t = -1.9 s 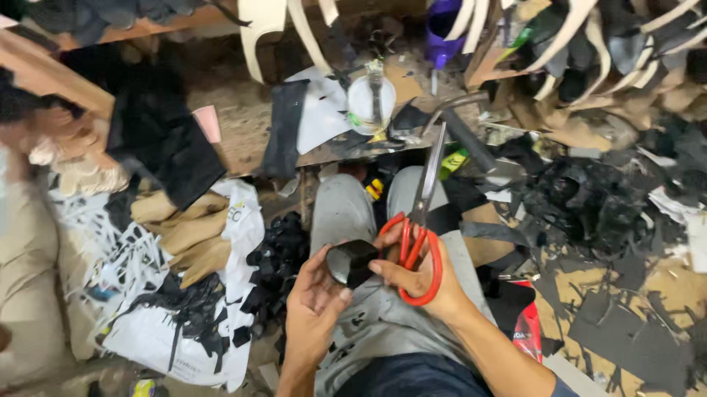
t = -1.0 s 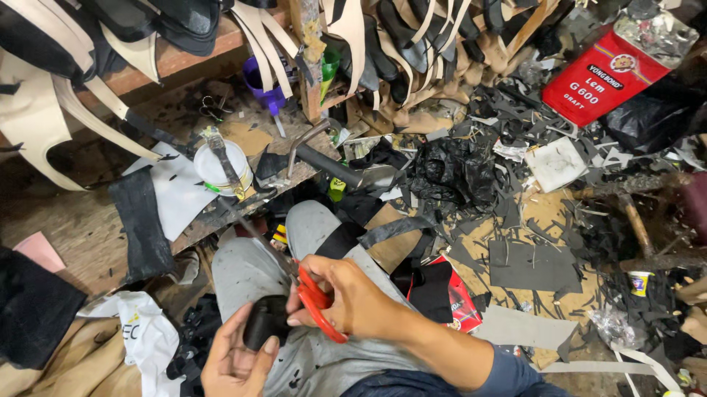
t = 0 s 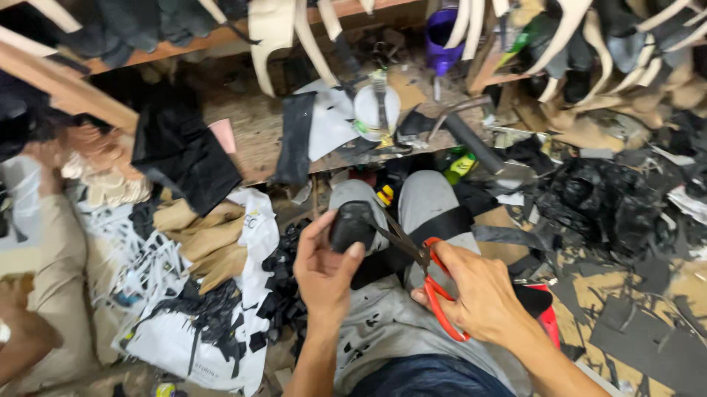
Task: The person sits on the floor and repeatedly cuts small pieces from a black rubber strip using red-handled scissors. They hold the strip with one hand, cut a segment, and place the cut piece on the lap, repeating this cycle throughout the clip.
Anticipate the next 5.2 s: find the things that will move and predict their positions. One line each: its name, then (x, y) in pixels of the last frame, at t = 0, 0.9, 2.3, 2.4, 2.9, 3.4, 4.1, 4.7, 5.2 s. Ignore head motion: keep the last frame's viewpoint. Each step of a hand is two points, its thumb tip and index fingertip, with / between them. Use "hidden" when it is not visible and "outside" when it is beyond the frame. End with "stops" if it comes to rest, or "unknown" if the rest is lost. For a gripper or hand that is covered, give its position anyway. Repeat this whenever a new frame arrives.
red-handled scissors: (426, 262) (409, 251) (455, 77) stops
black-covered heel block: (352, 226) (331, 224) (375, 250) (380, 250) (367, 259) (389, 246) (478, 249) (440, 243) (434, 241)
left hand: (360, 245)/(334, 213) (302, 231)/(331, 205) (388, 281)/(359, 232) (393, 278)/(365, 231) (384, 279)/(348, 248) (390, 257)/(353, 229) (454, 268)/(448, 221) (433, 264)/(415, 217) (422, 260)/(404, 211)
right hand: (412, 296)/(430, 249) (399, 290)/(418, 237) (385, 218)/(349, 219) (399, 226)/(359, 216) (404, 256)/(368, 216) (429, 252)/(408, 194) (550, 231)/(476, 197) (500, 239)/(451, 196) (478, 251)/(448, 194)

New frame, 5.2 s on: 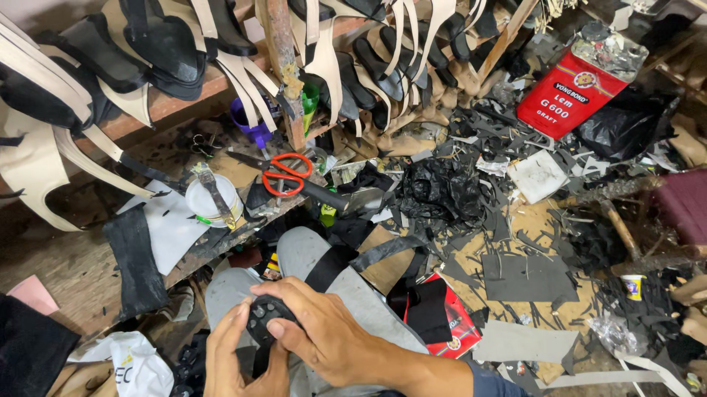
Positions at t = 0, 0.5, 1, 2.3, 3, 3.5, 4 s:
black-covered heel block: (268, 320) (272, 333) (283, 345) (270, 344) (268, 312) (259, 305) (258, 283)
left hand: (280, 330)/(244, 308) (245, 333)/(237, 296) (263, 340)/(265, 304) (255, 352)/(250, 314) (281, 326)/(251, 287) (271, 326)/(235, 302) (272, 298)/(228, 273)
right hand: (275, 323)/(259, 288) (284, 311)/(249, 314) (276, 342)/(253, 334) (280, 316)/(250, 321) (292, 288)/(259, 285) (274, 284)/(245, 282) (276, 259)/(255, 259)

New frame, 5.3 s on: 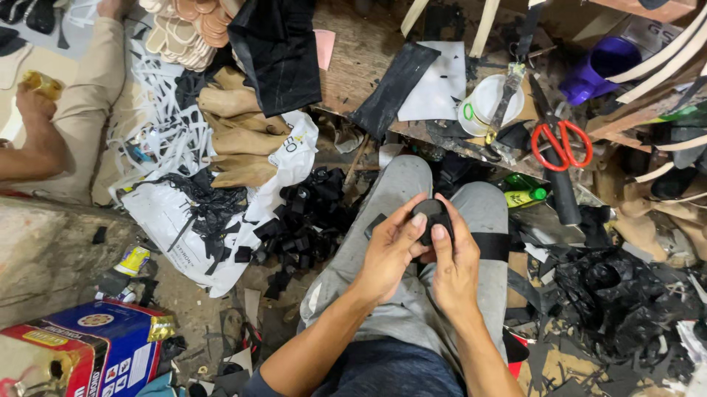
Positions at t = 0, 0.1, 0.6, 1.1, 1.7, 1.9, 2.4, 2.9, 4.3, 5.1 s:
black-covered heel block: (431, 221) (430, 220) (433, 224) (412, 218) hidden hidden hidden hidden hidden hidden
black rubber strip: (486, 246) (486, 246) (486, 246) (486, 246) (486, 246) (486, 246) (414, 220) (428, 229) (448, 177) (468, 197)
left hand: (417, 221)/(425, 199) (417, 215)/(428, 198) (424, 223)/(429, 207) (420, 225)/(408, 199) (295, 190)/(283, 180) (357, 208)/(344, 194) (344, 215)/(345, 197) (358, 228)/(343, 210) outside (373, 142)/(394, 130)
right hand: (438, 224)/(438, 197) (441, 225)/(437, 200) (443, 221)/(439, 207) (439, 208)/(419, 205) (446, 219)/(437, 214) (422, 227)/(413, 225) (421, 233)/(420, 221) (410, 230)/(410, 225) (443, 186)/(448, 179) (471, 196)/(469, 192)

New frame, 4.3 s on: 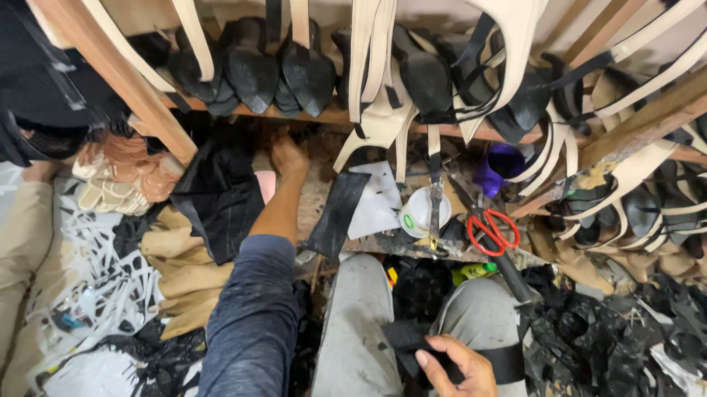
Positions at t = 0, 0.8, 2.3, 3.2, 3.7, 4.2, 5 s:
black rubber strip: (425, 353) (453, 389) outside outside outside outside outside
dark gray heel block: hidden (368, 346) outside outside outside outside outside
left hand: (310, 131)/(284, 111) (345, 350)/(362, 320) outside outside/(429, 375) outside/(436, 387) outside outside/(443, 391)
right hand: (421, 354)/(424, 344) (456, 382)/(452, 373) outside outside/(493, 396) outside outside outside

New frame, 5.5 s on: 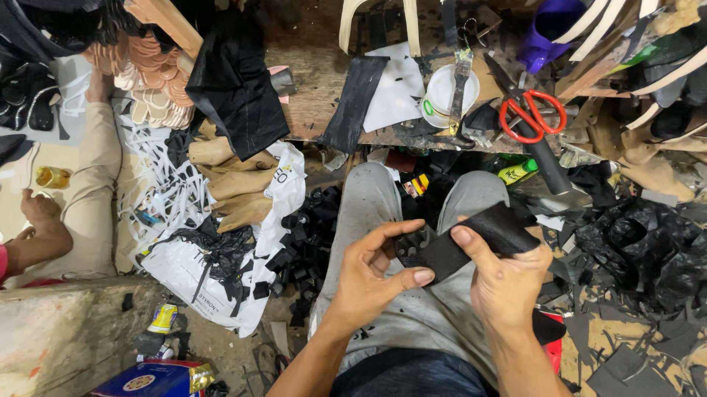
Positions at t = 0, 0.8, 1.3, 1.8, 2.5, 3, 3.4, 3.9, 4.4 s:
red-handled scissors: (521, 103) (521, 103) (521, 103) (521, 103) (523, 110) (514, 199) (466, 250) (511, 208) (486, 328)
black rubber strip: (477, 238) (473, 242) (463, 231) (432, 216) (445, 260) (428, 235) (456, 228) (453, 234) (447, 219)
dark gray heel block: (414, 244) (401, 236) (408, 240) (364, 222) (338, 278) (354, 233) (383, 223) (403, 262) (385, 240)
left hand: (430, 277)/(420, 224) (417, 262)/(389, 206) (412, 265)/(404, 205) (361, 224)/(354, 196) (327, 266)/(343, 258) (346, 231)/(353, 212) (381, 227)/(388, 205) (385, 264)/(405, 234) (373, 248)/(390, 212)
right hand: (456, 233)/(469, 222) (450, 247)/(462, 235) (431, 236)/(438, 228) (394, 254)/(398, 260) (513, 120)/(527, 81) (496, 215)/(498, 217) (453, 258)/(441, 266) (464, 229)/(471, 228) (470, 363)/(483, 312)

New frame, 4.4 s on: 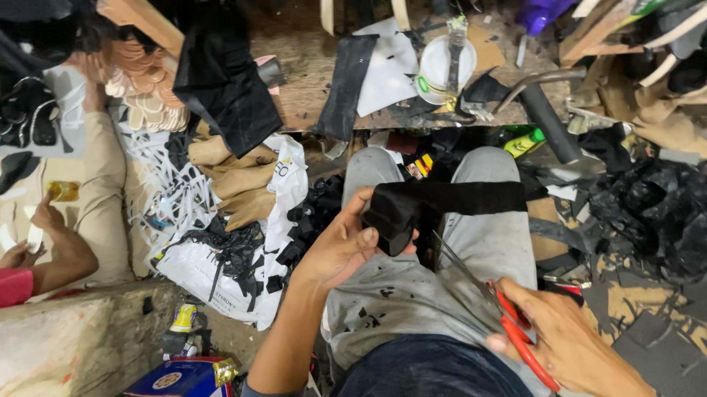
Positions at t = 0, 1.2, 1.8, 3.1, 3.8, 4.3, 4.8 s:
red-handled scissors: (499, 303) (459, 284) (453, 292) (413, 319) stops
black rubber strip: (442, 198) (449, 218) (465, 225) stops
dark gray heel block: (389, 224) (388, 242) (332, 214) (404, 228) (396, 218) (407, 230) (407, 234)
left hand: (376, 233)/(392, 194) (396, 279)/(399, 224) (340, 228)/(328, 188) (378, 225)/(398, 196) (383, 225)/(379, 189) (416, 244)/(397, 210) (419, 247)/(405, 225)
right hand: (485, 339)/(496, 288) (450, 325)/(477, 284) (443, 303)/(446, 292) (458, 220)/(431, 189) (421, 244)/(423, 224) (433, 244)/(438, 241) (434, 240)/(429, 242)

